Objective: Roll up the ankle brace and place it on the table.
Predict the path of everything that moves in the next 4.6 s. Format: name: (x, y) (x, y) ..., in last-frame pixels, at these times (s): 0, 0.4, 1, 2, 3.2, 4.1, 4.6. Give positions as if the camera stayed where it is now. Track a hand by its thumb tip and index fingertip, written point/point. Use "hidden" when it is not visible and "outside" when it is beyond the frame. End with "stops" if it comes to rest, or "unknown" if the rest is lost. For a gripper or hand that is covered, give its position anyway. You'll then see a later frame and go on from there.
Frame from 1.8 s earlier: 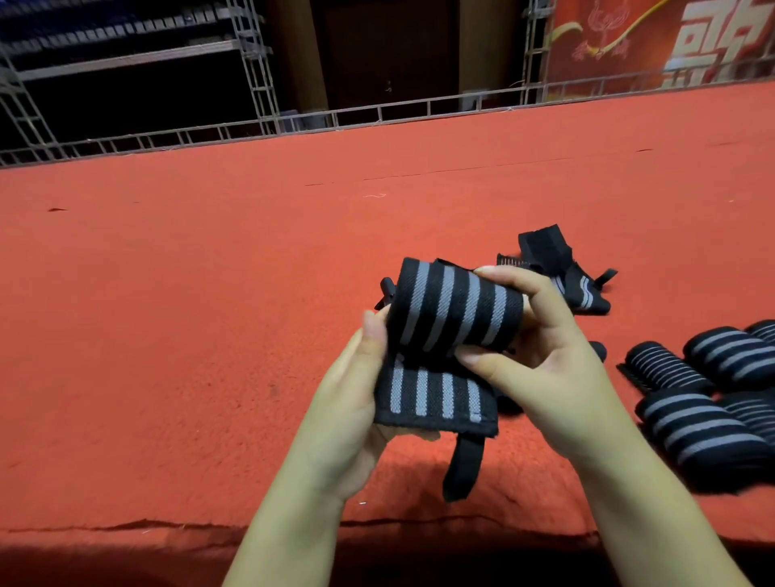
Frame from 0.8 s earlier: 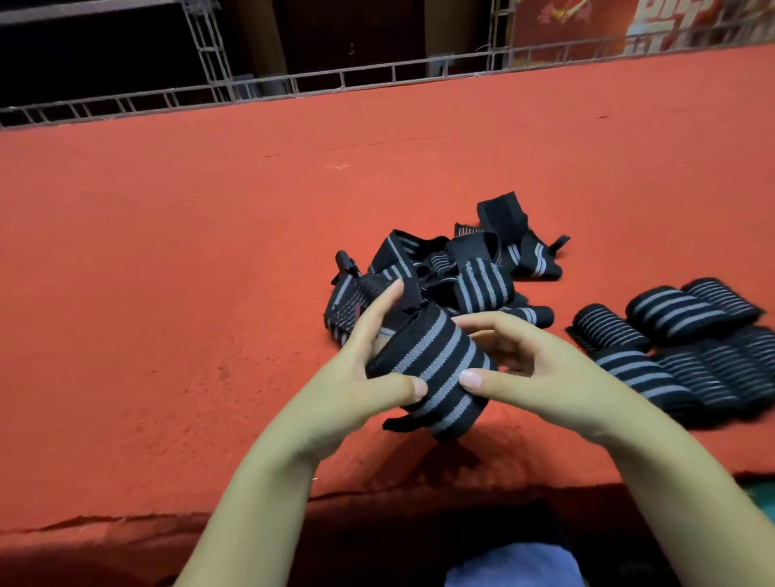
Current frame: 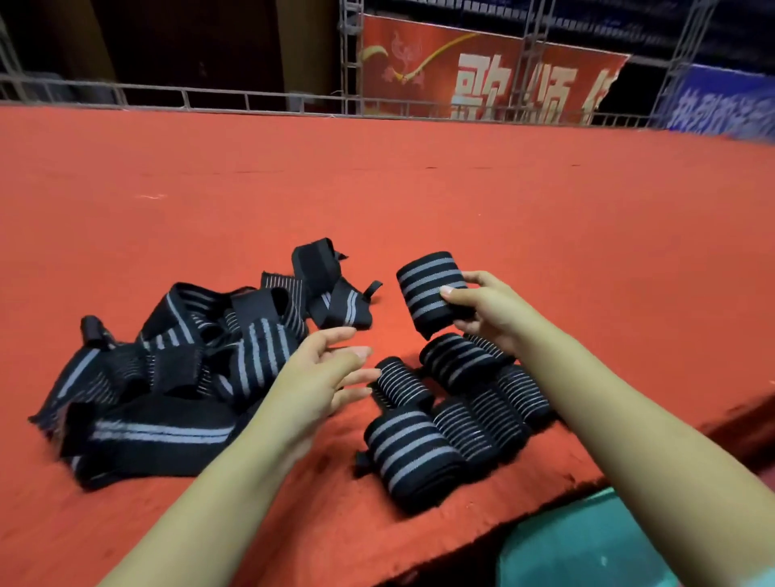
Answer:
black brace with wide grey stripes: (434, 292) (391, 324) (384, 328) (381, 337) stops
black brace with double grey stripe: (331, 288) (331, 288) (331, 288) (315, 221) outside outside outside
left hand: (363, 352)/(360, 333) (349, 350)/(343, 332) (322, 352)/(313, 336) (149, 339)/(161, 328) outside outside (17, 436)/(53, 416)
right hand: (440, 292)/(446, 278) (392, 325)/(400, 321) (385, 314)/(398, 291) (316, 199)/(317, 199) outside/(16, 449) (106, 412)/(107, 359) (116, 412)/(91, 386)

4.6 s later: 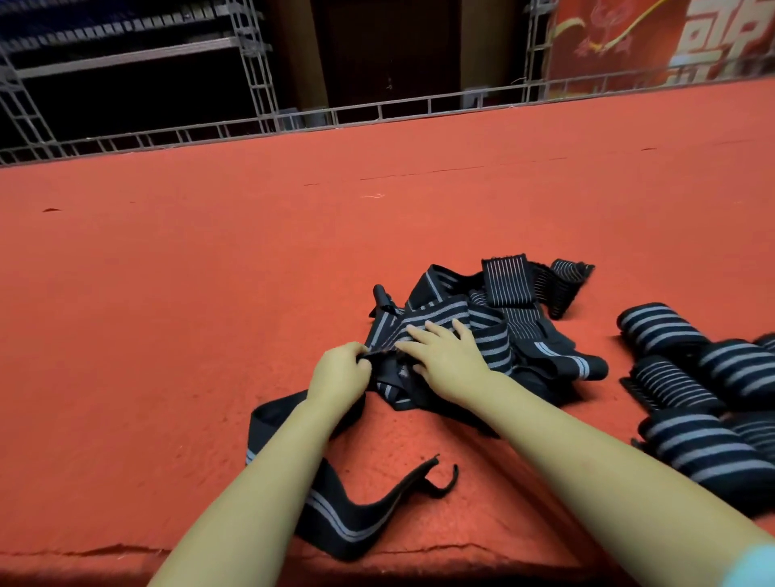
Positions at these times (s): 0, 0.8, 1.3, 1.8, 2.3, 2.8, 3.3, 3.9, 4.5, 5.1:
black brace with double grey stripe: (285, 442) (378, 423) (465, 411) (454, 385) (458, 409) (451, 393) (406, 386) (399, 462) (337, 449) (295, 470)
black brace with double grey stripe: (545, 373) (545, 373) (627, 316) (663, 203) (698, 178) (650, 228) hidden (459, 415) (374, 387) (342, 440)
black brace with wide grey stripes: (466, 329) (466, 329) (466, 329) (466, 329) (466, 329) (466, 329) (466, 329) (466, 329) (466, 329) (462, 384)
black brace with thin grey stripes: (521, 284) (521, 284) (521, 284) (572, 282) (574, 281) (589, 283) (512, 346) stops
left hand: (358, 361)/(370, 352) (389, 340)/(404, 326) (474, 325)/(458, 273) (460, 285)/(469, 267) (536, 280)/(519, 273) (478, 292)/(485, 297) (412, 271)/(417, 279) (413, 345)/(432, 352) (322, 299)/(346, 306) (282, 330)/(286, 352)
right hand: (414, 357)/(395, 335) (560, 330)/(578, 307) (579, 306)/(586, 289) (575, 185)/(582, 182) (546, 187)/(554, 184) (597, 205)/(608, 204) (524, 217)/(553, 223) (484, 334)/(483, 307) (495, 330)/(499, 294) (468, 366)/(479, 345)

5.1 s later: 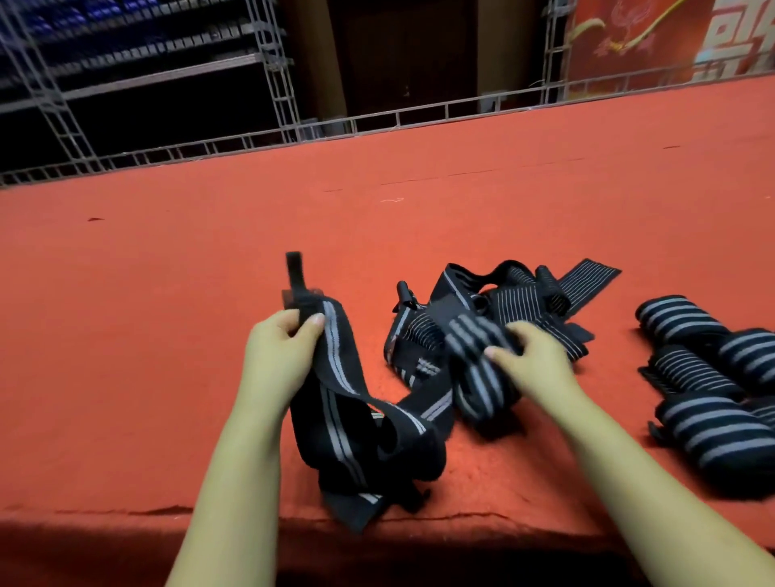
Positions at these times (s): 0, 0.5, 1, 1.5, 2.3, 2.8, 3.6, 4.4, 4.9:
black brace with double grey stripe: (332, 436) (354, 437) (378, 482) (362, 475) (307, 486) (332, 462) (362, 427) (404, 377) (395, 380)
black brace with double grey stripe: (375, 405) (442, 471) (420, 443) (405, 433) (354, 422) (390, 367) (446, 378) (493, 332) (460, 371)
black brace with wide grey stripes: (482, 369) (610, 317) (557, 285) (456, 316) (449, 320) (439, 315) stops
left hand: (318, 315)/(322, 335) (476, 385)/(429, 404) (407, 394)/(403, 404) (385, 387)/(388, 392) (324, 379)/(333, 374) (365, 332)/(374, 317) (390, 337)/(377, 315) (398, 313)/(424, 244) (413, 280)/(377, 238)
right hand: (488, 352)/(498, 334) (552, 311)/(584, 309) (519, 316)/(498, 301) (406, 345)/(399, 323) (409, 359)/(403, 352) (401, 268)/(397, 297) (453, 314)/(454, 310) (501, 252)/(515, 259) (469, 304)/(471, 303)

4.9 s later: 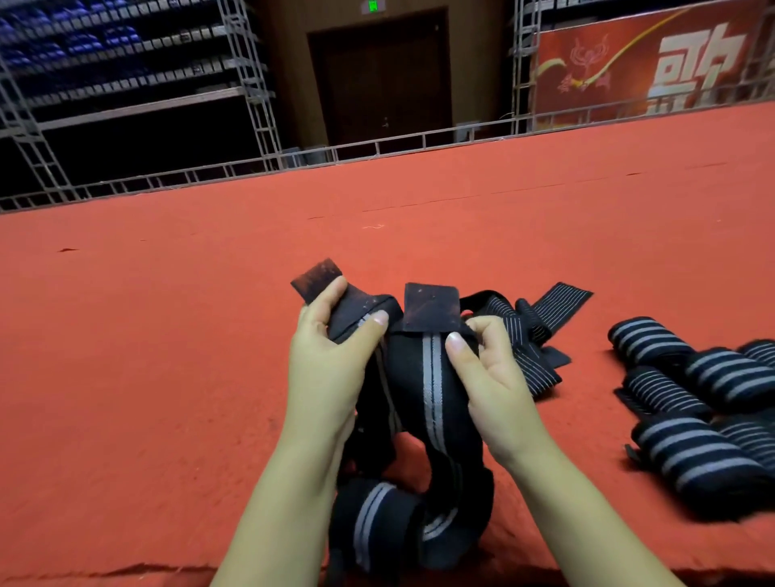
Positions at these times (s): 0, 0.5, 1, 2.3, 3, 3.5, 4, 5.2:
black brace with double grey stripe: (373, 418) (403, 461) (402, 474) (418, 500) (420, 503) (423, 501) (409, 416) (415, 478)
black brace with double grey stripe: (438, 405) (461, 540) (436, 454) (449, 493) (452, 495) (456, 500) (420, 415) (427, 475)
left hand: (388, 315)/(353, 274) (433, 322)/(436, 308) (422, 345)/(442, 349) (399, 380)/(431, 365) (409, 392)/(443, 380) (422, 393)/(442, 388) (390, 262)/(417, 276) (345, 100)/(419, 132)
right hand: (445, 337)/(447, 336) (410, 362)/(412, 349) (438, 333)/(434, 327) (428, 375)/(437, 372) (433, 379)/(436, 376) (429, 381)/(443, 384) (414, 257)/(432, 273) (395, 210)/(449, 233)

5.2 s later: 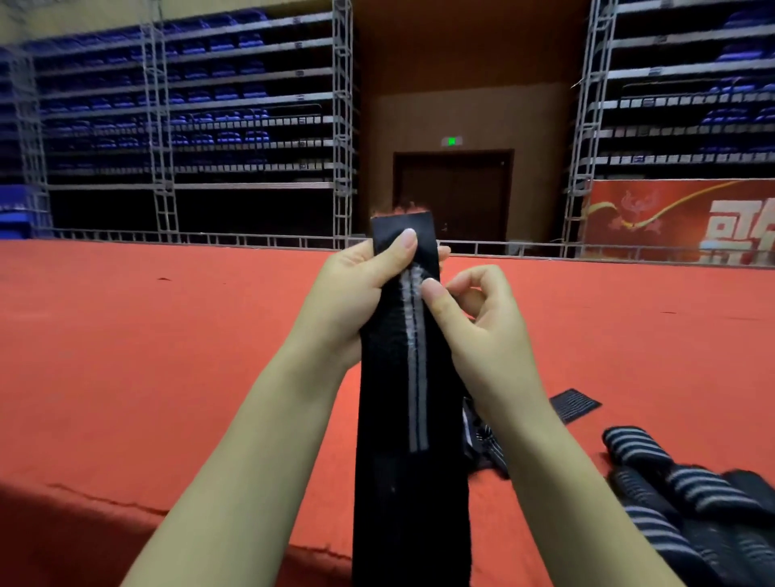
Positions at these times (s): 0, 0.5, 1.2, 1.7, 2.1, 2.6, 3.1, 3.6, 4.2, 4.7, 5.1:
black brace with double grey stripe: (409, 405) (420, 379) (451, 398) (451, 406) (438, 404) (462, 383) (453, 388) (455, 389) (456, 373) (457, 375) (481, 367)
black brace with double grey stripe: (415, 405) (423, 379) (453, 398) (453, 407) (440, 404) (462, 383) (453, 388) (455, 389) (456, 373) (457, 375) (481, 367)
left hand: (413, 239)/(440, 254) (436, 270)/(450, 270) (435, 331)/(451, 313) (461, 358)/(440, 339) (441, 347)/(414, 292) (466, 356)/(468, 359) (455, 346)/(467, 368) (452, 345)/(468, 365) (438, 335)/(459, 344) (454, 347)/(461, 347) (480, 366)/(487, 370)
right hand: (424, 281)/(444, 294) (435, 320)/(451, 320) (472, 349)/(467, 318) (481, 327)/(463, 311) (437, 342)/(442, 333) (469, 326)/(476, 320) (464, 352)/(460, 327) (459, 377)/(453, 357) (474, 350)/(464, 337) (464, 371)/(466, 350) (489, 355)/(499, 337)

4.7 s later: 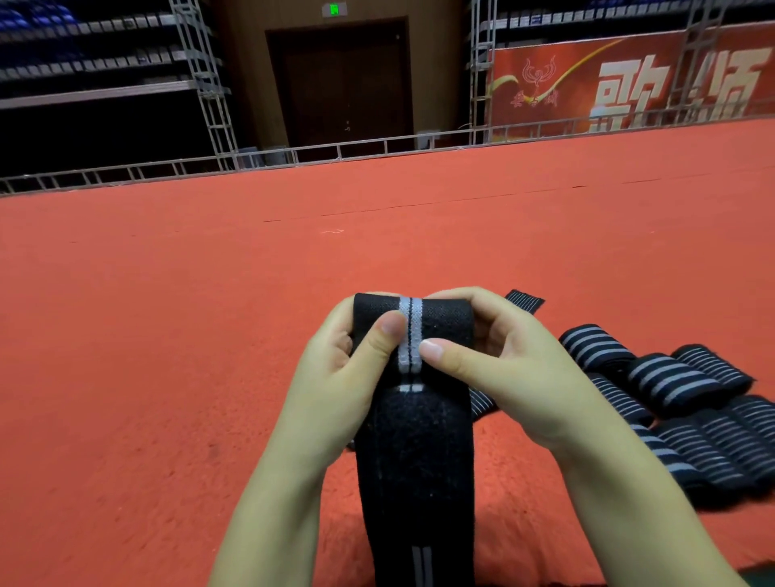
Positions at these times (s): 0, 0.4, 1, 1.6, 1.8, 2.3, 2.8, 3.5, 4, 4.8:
black brace with double grey stripe: (412, 357) (444, 331) (427, 360) (426, 354) (420, 352) (433, 348) (456, 305) (418, 355) (430, 340) (452, 307)
black brace with double grey stripe: (412, 357) (444, 331) (427, 360) (426, 354) (420, 352) (433, 348) (456, 305) (418, 355) (430, 340) (452, 307)
left hand: (400, 315)/(409, 305) (445, 334)/(452, 332) (399, 297)/(427, 320) (422, 357)/(400, 281) (418, 343)/(393, 275) (427, 347)/(394, 269) (428, 366)/(431, 306) (417, 323)/(414, 307) (430, 332)/(391, 254) (442, 346)/(395, 273)
right hand: (423, 351)/(417, 311) (455, 310)/(464, 278) (447, 358)/(435, 320) (440, 317)/(431, 280) (420, 336)/(427, 278) (436, 355)/(435, 303) (464, 311)/(485, 254) (427, 367)/(416, 343) (447, 325)/(437, 281) (464, 293)/(465, 272)

